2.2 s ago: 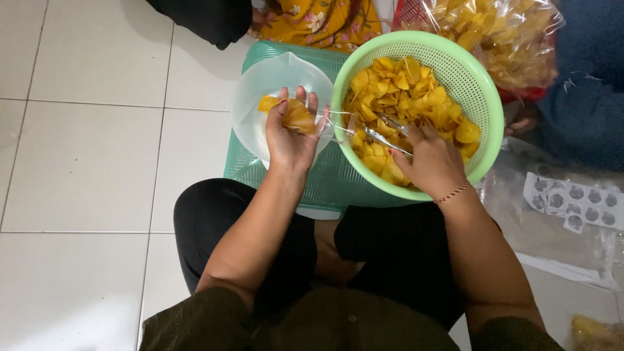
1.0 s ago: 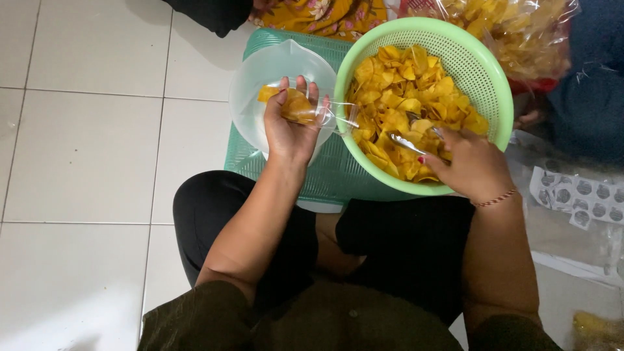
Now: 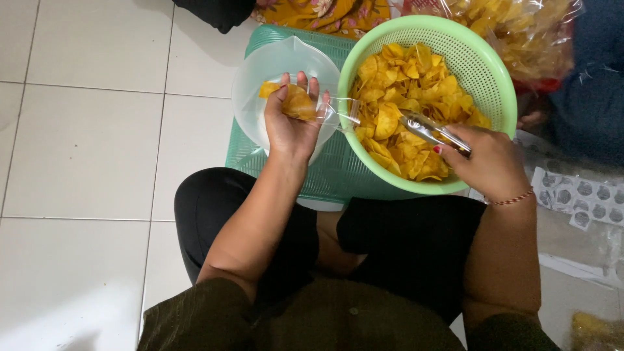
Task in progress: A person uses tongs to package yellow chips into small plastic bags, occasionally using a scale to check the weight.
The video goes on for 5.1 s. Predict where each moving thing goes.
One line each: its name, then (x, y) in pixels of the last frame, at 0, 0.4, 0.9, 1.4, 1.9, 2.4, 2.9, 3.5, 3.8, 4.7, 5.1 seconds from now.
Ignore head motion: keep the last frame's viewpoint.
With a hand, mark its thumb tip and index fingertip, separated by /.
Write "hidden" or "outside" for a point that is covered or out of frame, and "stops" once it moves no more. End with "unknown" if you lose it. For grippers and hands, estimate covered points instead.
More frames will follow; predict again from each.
metal tongs: (435, 134) (419, 141) (385, 146) (384, 146) (403, 134) (423, 130) (437, 122) (405, 133) (411, 134) (432, 120) (434, 123)
small plastic bag of chips: (300, 103) (303, 101) (333, 110) (332, 110) (305, 99) (314, 100) (310, 102) (311, 102) (314, 107) (308, 100) (304, 97)
left hand: (285, 89)/(284, 78) (288, 89)/(285, 73) (338, 112)/(333, 85) (348, 135)/(338, 84) (313, 103)/(325, 78) (305, 91)/(319, 78) (307, 92)/(321, 89) (308, 92)/(325, 90) (308, 93)/(323, 89) (310, 96)/(314, 90) (306, 96)/(308, 97)
right hand: (448, 152)/(447, 130) (433, 161)/(423, 138) (397, 159)/(391, 142) (390, 158)/(398, 142) (406, 153)/(420, 126) (428, 146)/(440, 122) (441, 139)/(442, 116) (404, 146)/(417, 120) (407, 146)/(421, 121) (436, 145)/(458, 111) (438, 146)/(457, 119)

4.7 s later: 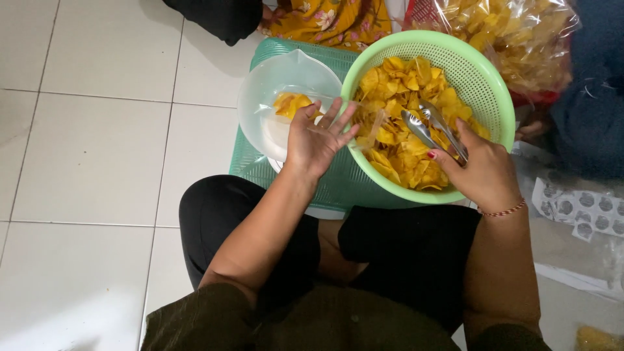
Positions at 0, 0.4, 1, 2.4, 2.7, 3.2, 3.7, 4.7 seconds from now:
metal tongs: (434, 133) (436, 135) (444, 134) (439, 138) (437, 137) (437, 144) (421, 155) (382, 190)
small plastic bag of chips: (312, 112) (308, 109) (305, 115) (303, 130) (301, 125) (302, 130) stops
left hand: (315, 107)/(318, 102) (311, 108)/(312, 108) (295, 116)/(335, 115) (329, 184)/(334, 149) (311, 161)/(325, 136) (324, 173)/(335, 148) (297, 194)/(300, 179) (314, 194)/(313, 193)
right hand: (437, 156)/(459, 124) (439, 158)/(458, 131) (449, 158)/(460, 133) (444, 160)/(462, 138) (440, 162)/(456, 137) (445, 164)/(452, 139) (429, 174)/(438, 146) (400, 203)/(404, 178)

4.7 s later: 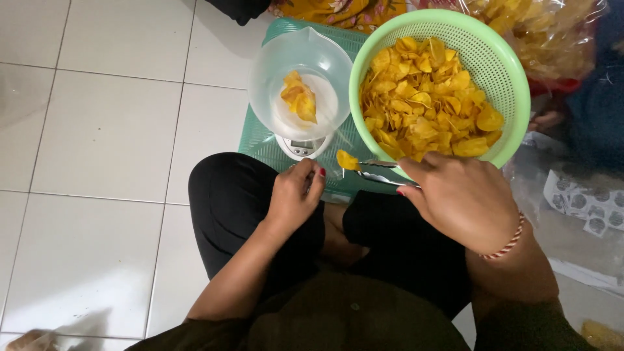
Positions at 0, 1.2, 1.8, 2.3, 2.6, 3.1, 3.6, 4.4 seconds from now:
metal tongs: (390, 173) (447, 129) (460, 146) (440, 173) (463, 153) (421, 215) (396, 216) (438, 200)
small plastic bag of chips: (306, 110) (300, 62) (309, 112) stops
left hand: (320, 176)/(319, 175) (292, 35)/(286, 29) (309, 163)/(313, 134) (316, 165)/(309, 176) (318, 175)/(320, 192) (321, 178)/(326, 192) (324, 183)/(333, 194) (325, 145)/(336, 157)
right hand: (408, 186)/(413, 161) (452, 157)/(464, 126) (469, 166)/(471, 139) (454, 185)/(456, 173) (474, 168)/(477, 152) (424, 221)/(421, 230) (391, 202)/(387, 213) (460, 188)/(406, 199)

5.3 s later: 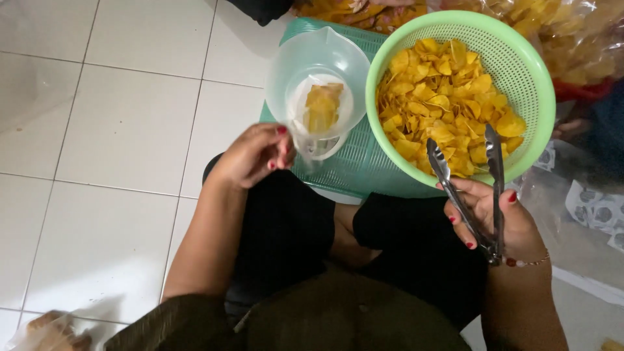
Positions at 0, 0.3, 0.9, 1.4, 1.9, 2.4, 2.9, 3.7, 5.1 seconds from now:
metal tongs: (474, 195) (479, 195) (514, 163) outside outside (623, 59) (495, 185) (543, 197) (414, 140)
small plastic bag of chips: (317, 115) (313, 120) (298, 82) (558, 191) hidden hidden hidden hidden hidden
left hand: (282, 135)/(282, 151) (261, 147)/(281, 183) (310, 71)/(302, 77) (508, 170)/(525, 149) (314, 159)/(321, 152) (297, 153)/(301, 150) (350, 172)/(356, 173) (325, 187)/(331, 189) (299, 76)/(306, 54)
right hand: (509, 188)/(447, 184) (514, 186)/(445, 178) (469, 196)/(458, 151) (620, 200)/outside unknown

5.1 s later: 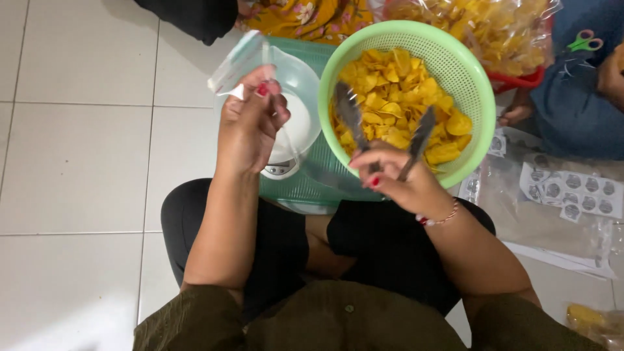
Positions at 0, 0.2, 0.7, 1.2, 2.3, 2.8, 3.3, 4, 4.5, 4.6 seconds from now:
metal tongs: (383, 141) (423, 121) (375, 124) (359, 138) (431, 107) (425, 103) (368, 148) (361, 143) (354, 145) (355, 144)
empty clear plastic bag: (268, 102) (330, 147) (349, 158) (355, 173) (356, 145) (359, 146) (337, 147) (325, 146) stops
left hand: (268, 93)/(272, 72) (324, 135)/(331, 125) (351, 173)/(348, 160) (357, 192)/(356, 174) (366, 178)/(360, 109) (331, 143)/(340, 101) (313, 133)/(305, 83) (316, 138)/(301, 89) (322, 132)/(302, 97) (320, 130)/(302, 96)
right hand: (367, 180)/(354, 167) (412, 162)/(379, 133) (359, 167)/(366, 148) (356, 174)/(364, 148) (406, 121)/(408, 121) (371, 142)/(405, 111) (360, 144)/(362, 134) (360, 143)/(361, 145) (347, 149)/(350, 147) (347, 149)/(351, 145)

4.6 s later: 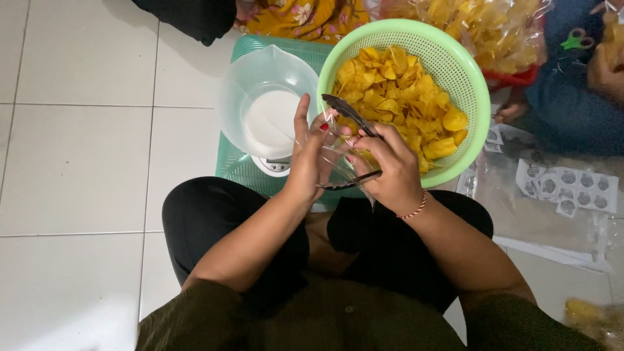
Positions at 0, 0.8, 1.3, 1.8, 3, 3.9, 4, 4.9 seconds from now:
metal tongs: (359, 144) (362, 155) (359, 156) (368, 145) (375, 143) (349, 153) (348, 153) (422, 114)
empty clear plastic bag: (327, 146) (327, 125) (327, 128) (318, 118) (325, 137) (312, 134) (308, 135) (285, 114)
left hand: (324, 130)/(306, 97) (328, 129)/(320, 98) (327, 129)/(322, 99) (320, 127)/(316, 100) (322, 125)/(319, 101) (314, 123)/(311, 101) (310, 122)/(309, 101) (275, 99)/(287, 89)
right hand: (352, 149)/(355, 145) (355, 151)/(355, 147) (354, 151)/(355, 149) (360, 147)/(365, 145) (364, 146)/(370, 144) (341, 170)/(341, 137) (343, 166)/(341, 141) (421, 139)/(444, 105)

